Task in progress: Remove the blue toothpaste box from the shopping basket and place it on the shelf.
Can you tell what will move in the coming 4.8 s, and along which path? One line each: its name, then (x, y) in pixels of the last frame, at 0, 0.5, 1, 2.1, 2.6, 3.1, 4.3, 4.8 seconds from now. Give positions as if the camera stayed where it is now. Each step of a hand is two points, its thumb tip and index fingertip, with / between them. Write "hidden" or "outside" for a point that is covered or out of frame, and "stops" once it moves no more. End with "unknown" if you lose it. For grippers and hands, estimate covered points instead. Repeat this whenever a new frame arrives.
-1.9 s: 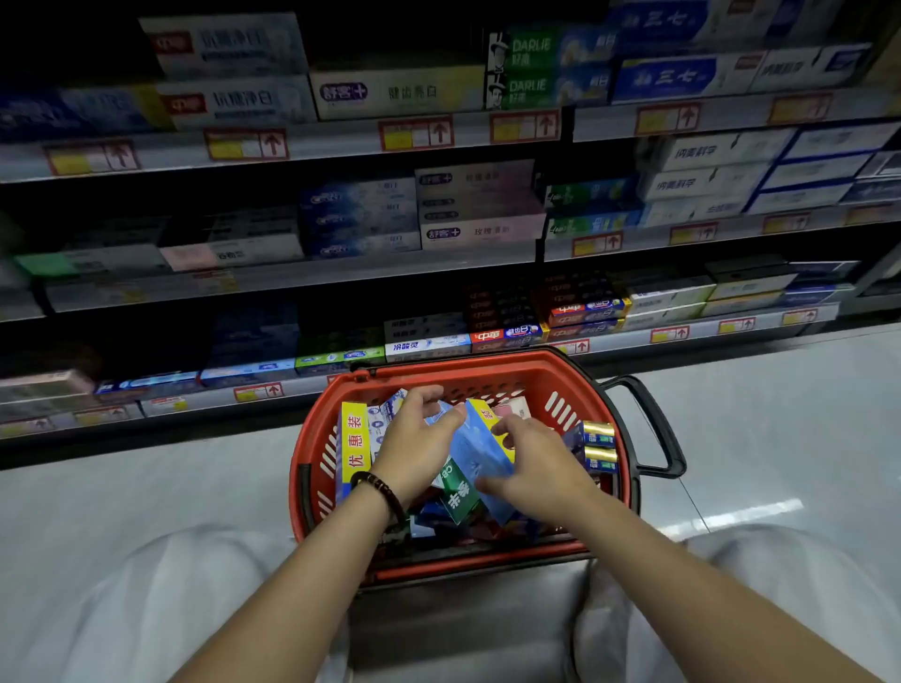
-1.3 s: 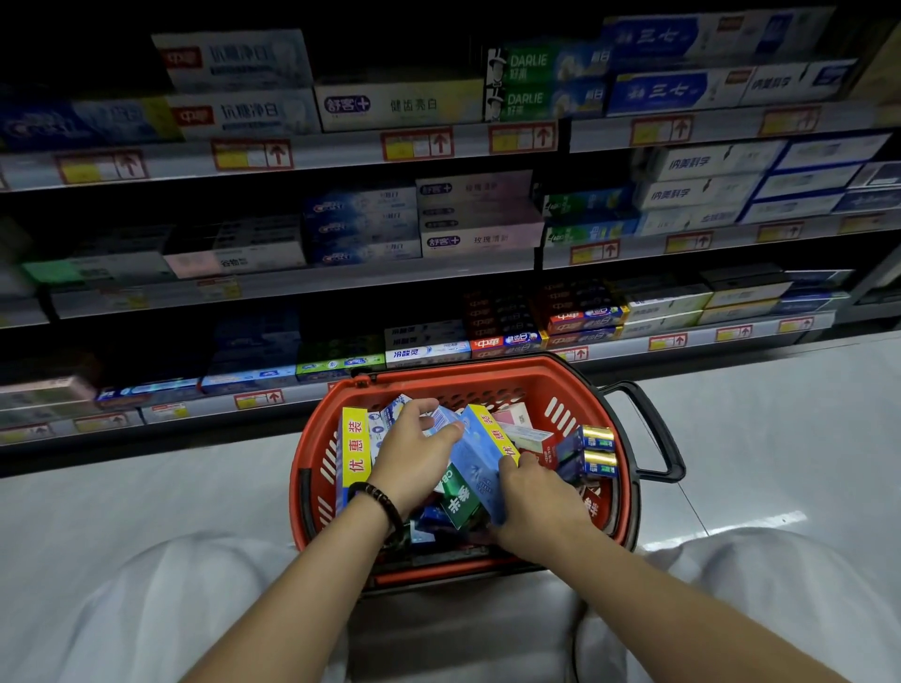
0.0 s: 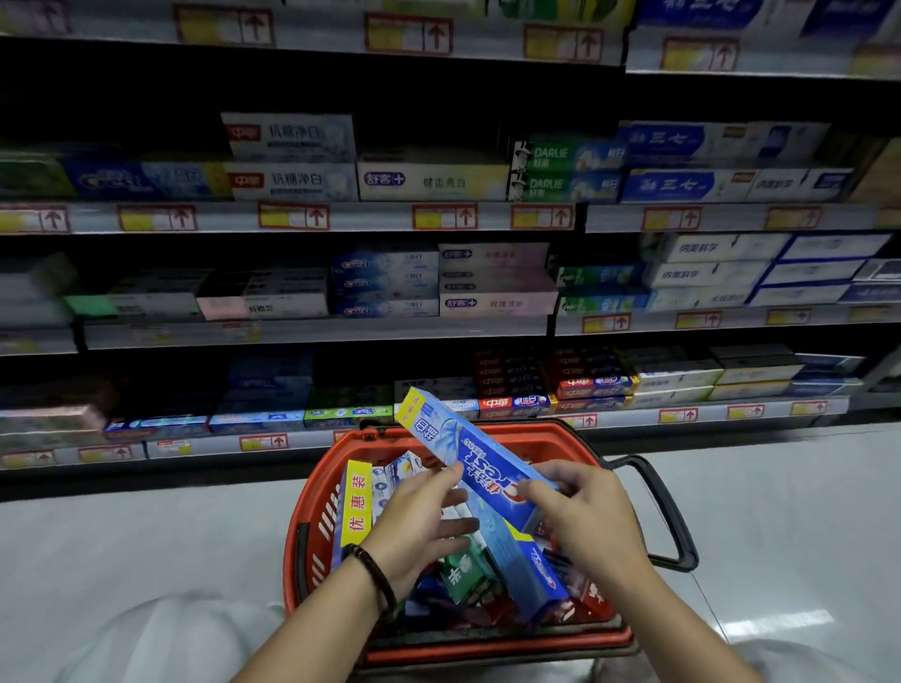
blue Crest toothpaste box: (476, 459) (450, 441) (419, 426) (294, 443) (233, 383) (145, 295) (107, 133) (123, 131)
left hand: (465, 465)/(472, 475) (467, 466)/(462, 454) (425, 444)/(422, 427) (264, 449)/(278, 426) (154, 423)/(172, 398) (11, 311)/(19, 322) (36, 129)/(14, 120) (55, 142)/(16, 127)
right hand: (525, 486)/(523, 487) (501, 480)/(495, 487) (473, 467)/(453, 485) (346, 329)/(337, 322) (336, 314)/(328, 312) (261, 264)/(265, 265) (199, 134)/(182, 121) (201, 150)/(230, 124)

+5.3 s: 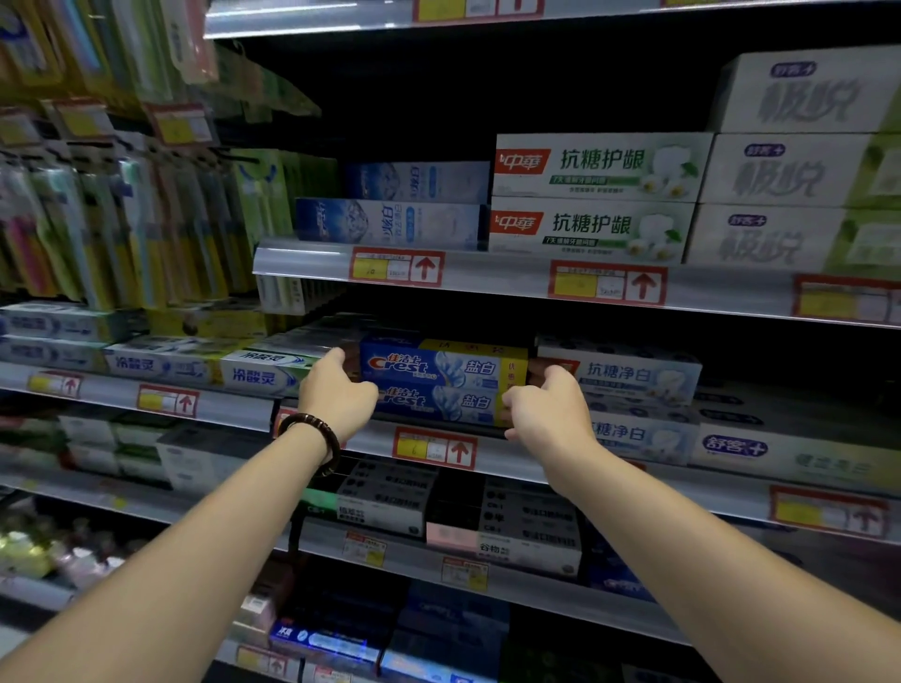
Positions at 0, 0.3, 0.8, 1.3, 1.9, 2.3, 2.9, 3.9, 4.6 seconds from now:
left hand: (372, 385)/(363, 372) (384, 386)/(367, 370) (383, 395)/(373, 373) (381, 408)/(350, 372) (399, 418)/(378, 398) (387, 427)/(365, 398) (377, 433)/(341, 384) (388, 406)/(365, 370) (388, 401)/(346, 363)
right hand: (517, 403)/(523, 389) (515, 406)/(530, 388) (517, 414)/(529, 377) (504, 436)/(523, 401) (474, 434)/(504, 406) (465, 452)/(511, 403) (457, 467)/(512, 401) (496, 424)/(520, 406) (494, 442)/(529, 387)

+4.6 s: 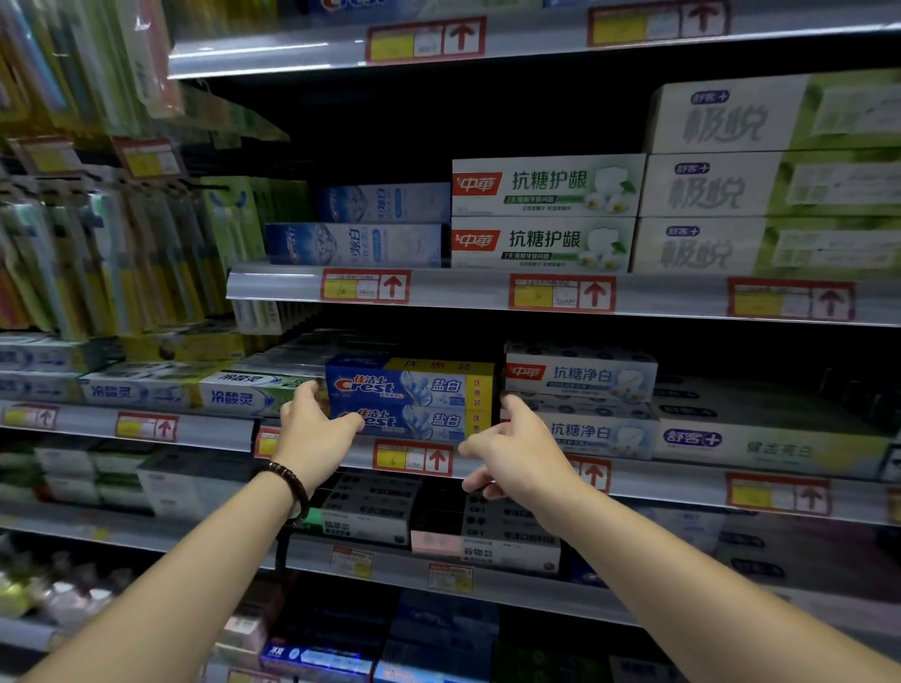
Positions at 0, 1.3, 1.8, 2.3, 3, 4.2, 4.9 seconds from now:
left hand: (365, 415)/(323, 381) outside outside outside outside outside outside
right hand: (466, 449)/(499, 394) outside outside outside outside outside outside

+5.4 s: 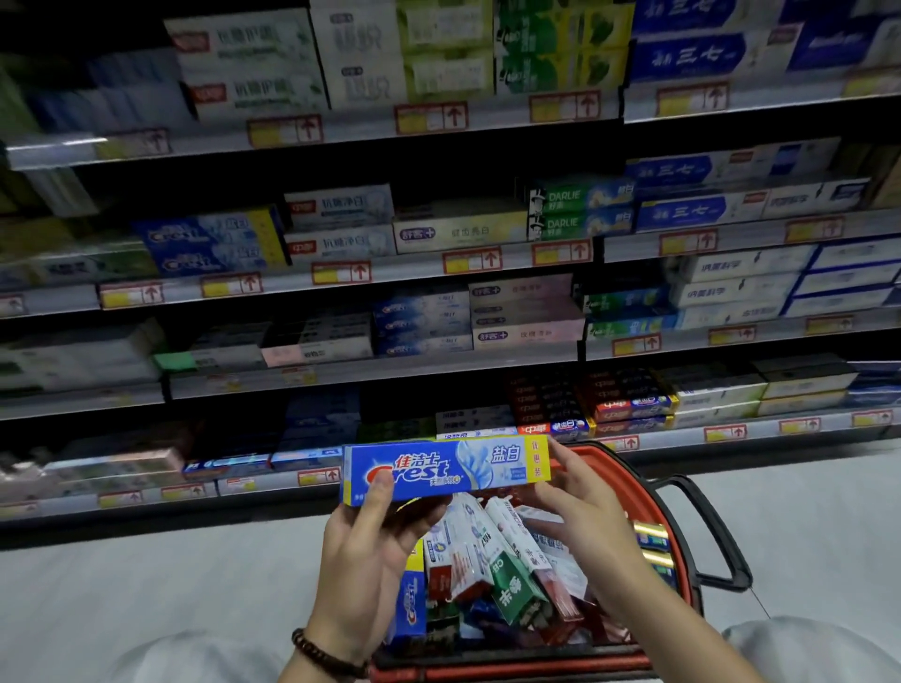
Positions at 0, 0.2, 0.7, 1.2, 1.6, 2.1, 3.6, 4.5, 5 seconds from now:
blue Crest toothpaste box: (446, 468) (418, 460) (296, 393) (219, 305) (195, 251) (200, 231) (205, 227) stops
left hand: (385, 482)/(403, 473) (362, 464)/(364, 459) (205, 407)/(211, 394) (136, 324)/(129, 315) (124, 263)/(119, 257) (137, 236)/(138, 236) (145, 226)/(139, 218) (158, 240)/(151, 236) (165, 250)/(149, 246)
right hand: (539, 485)/(542, 435) (512, 460)/(508, 436) (391, 396)/(398, 367) (300, 299)/(306, 276) (276, 247)/(265, 232) (266, 225)/(263, 216) (269, 222)/(269, 214) (288, 229)/(280, 229) (283, 230)/(283, 230)

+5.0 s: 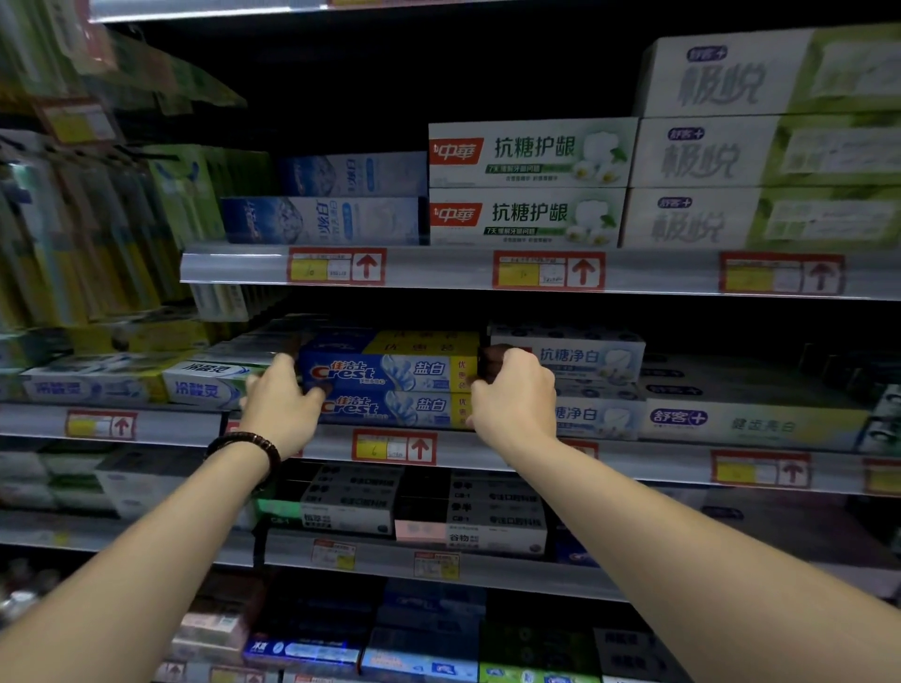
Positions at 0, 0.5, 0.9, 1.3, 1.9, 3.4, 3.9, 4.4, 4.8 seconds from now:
left hand: (321, 387)/(303, 380) (328, 395)/(304, 387) (340, 396)/(295, 356) (392, 425)/(342, 383) (546, 495)/(485, 436) outside outside outside outside
right hand: (483, 384)/(487, 388) (496, 398)/(494, 365) (525, 416)/(516, 392) (545, 450)/(540, 418) (674, 527)/(662, 486) outside outside outside outside

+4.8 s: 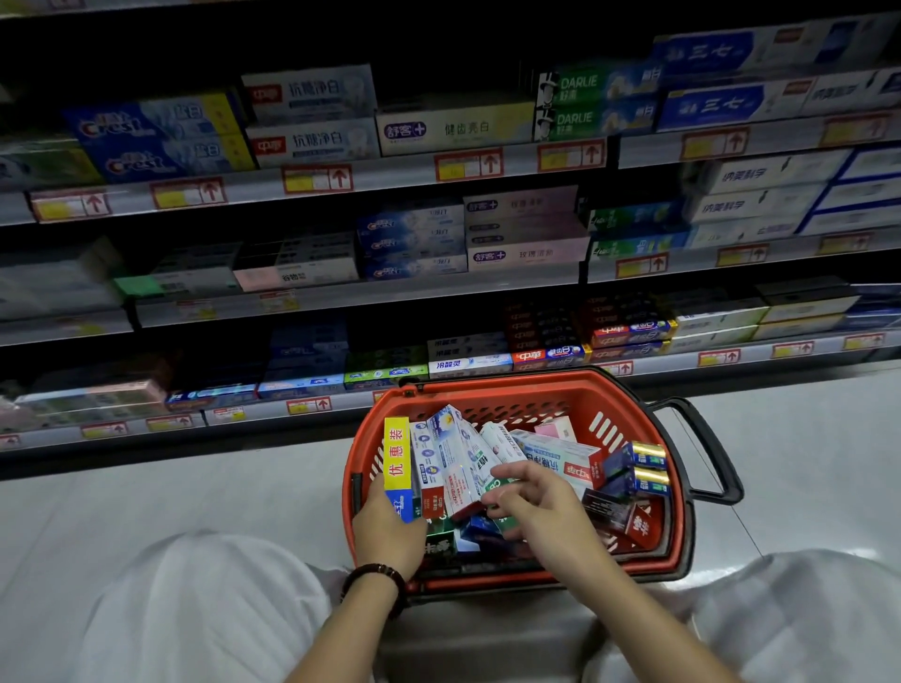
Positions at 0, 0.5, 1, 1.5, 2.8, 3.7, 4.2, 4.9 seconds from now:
blue Crest toothpaste box: (398, 479) (420, 472) (463, 478) (480, 481) (420, 412) (277, 295) (170, 187) (98, 65)
left hand: (427, 515)/(408, 478) (423, 484)/(397, 466) (432, 481)/(422, 470) (426, 471)/(426, 470) (334, 417)/(326, 439) (197, 316)/(187, 314) (140, 242)/(100, 221) (82, 119)/(36, 86)
right hand: (502, 494)/(493, 477) (499, 493)/(494, 478) (525, 468)/(534, 450) (555, 453)/(549, 446) (526, 399)/(517, 411) (397, 294)/(393, 295) (287, 192)/(284, 178) (221, 103)/(206, 72)

